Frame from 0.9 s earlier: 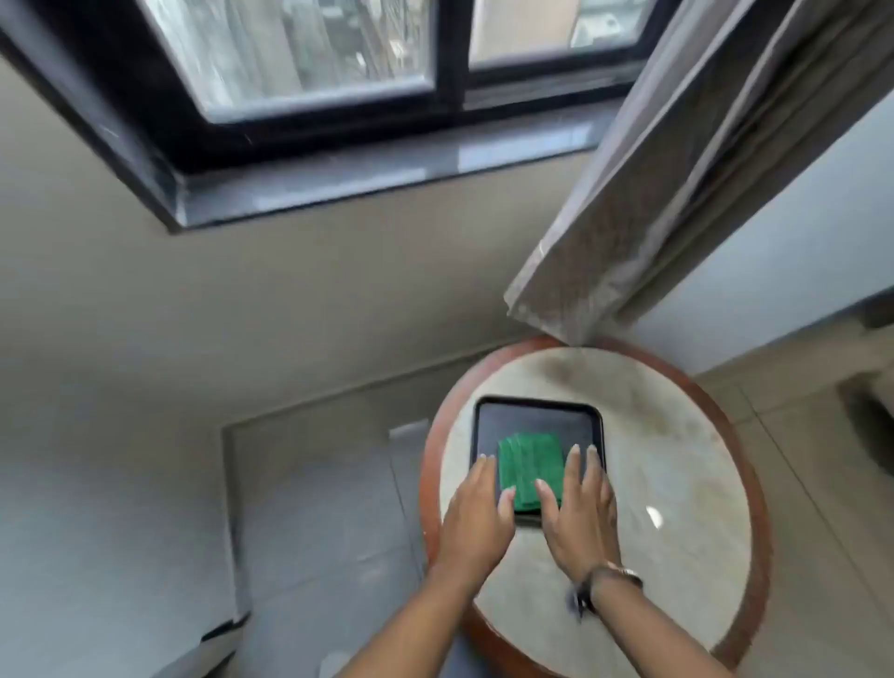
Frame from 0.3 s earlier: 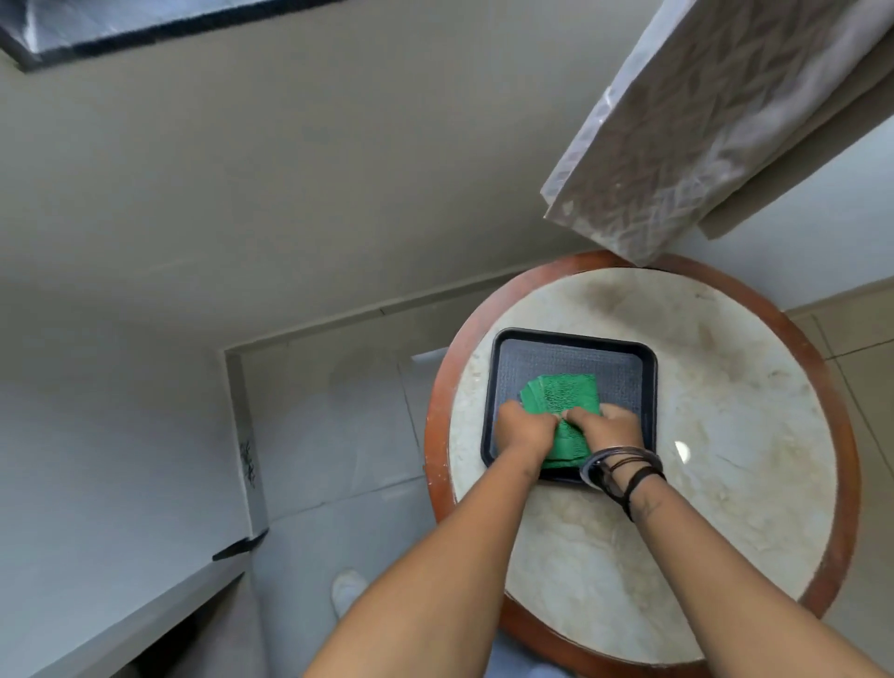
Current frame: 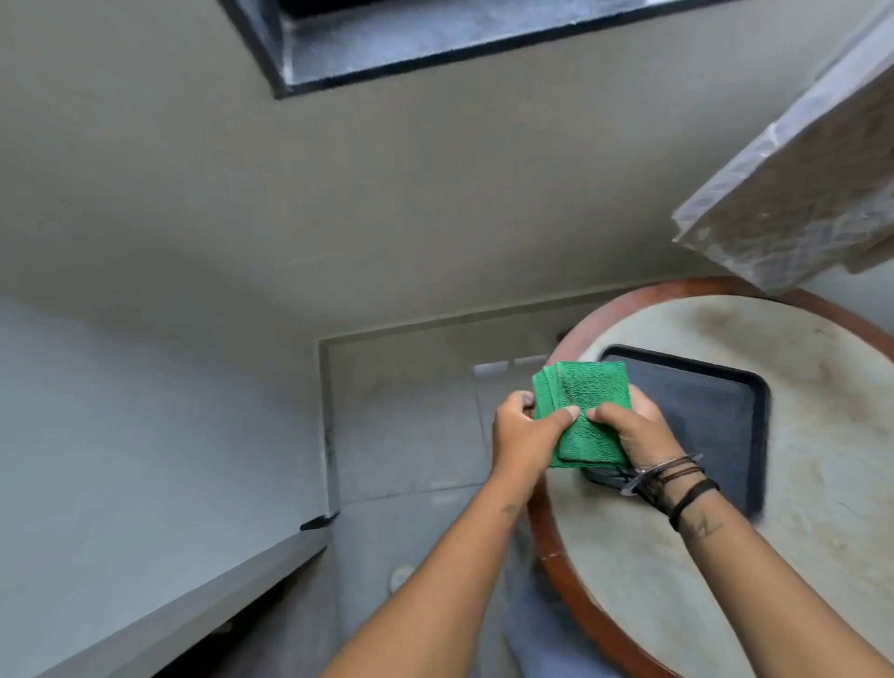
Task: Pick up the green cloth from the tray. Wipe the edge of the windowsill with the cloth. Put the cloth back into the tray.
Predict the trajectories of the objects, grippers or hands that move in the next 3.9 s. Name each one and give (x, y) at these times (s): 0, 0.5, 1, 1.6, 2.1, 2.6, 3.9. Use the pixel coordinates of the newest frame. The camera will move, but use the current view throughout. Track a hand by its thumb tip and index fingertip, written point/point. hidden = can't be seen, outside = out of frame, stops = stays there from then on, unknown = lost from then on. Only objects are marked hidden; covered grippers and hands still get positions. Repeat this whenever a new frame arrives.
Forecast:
folded green cloth: (584, 412) (386, 446) (350, 421) (326, 451) (327, 441) (326, 433) (346, 450)
left hand: (574, 414)/(555, 408) (333, 422)/(319, 412) (310, 416)/(298, 388) (316, 409)/(300, 379) (314, 416)/(301, 386) (313, 422)/(298, 388) (330, 442)/(353, 444)
right hand: (590, 415)/(584, 390) (393, 447)/(388, 429) (354, 420)/(356, 406) (316, 458)/(331, 443) (322, 435)/(330, 422) (321, 423)/(325, 414) (351, 438)/(342, 432)

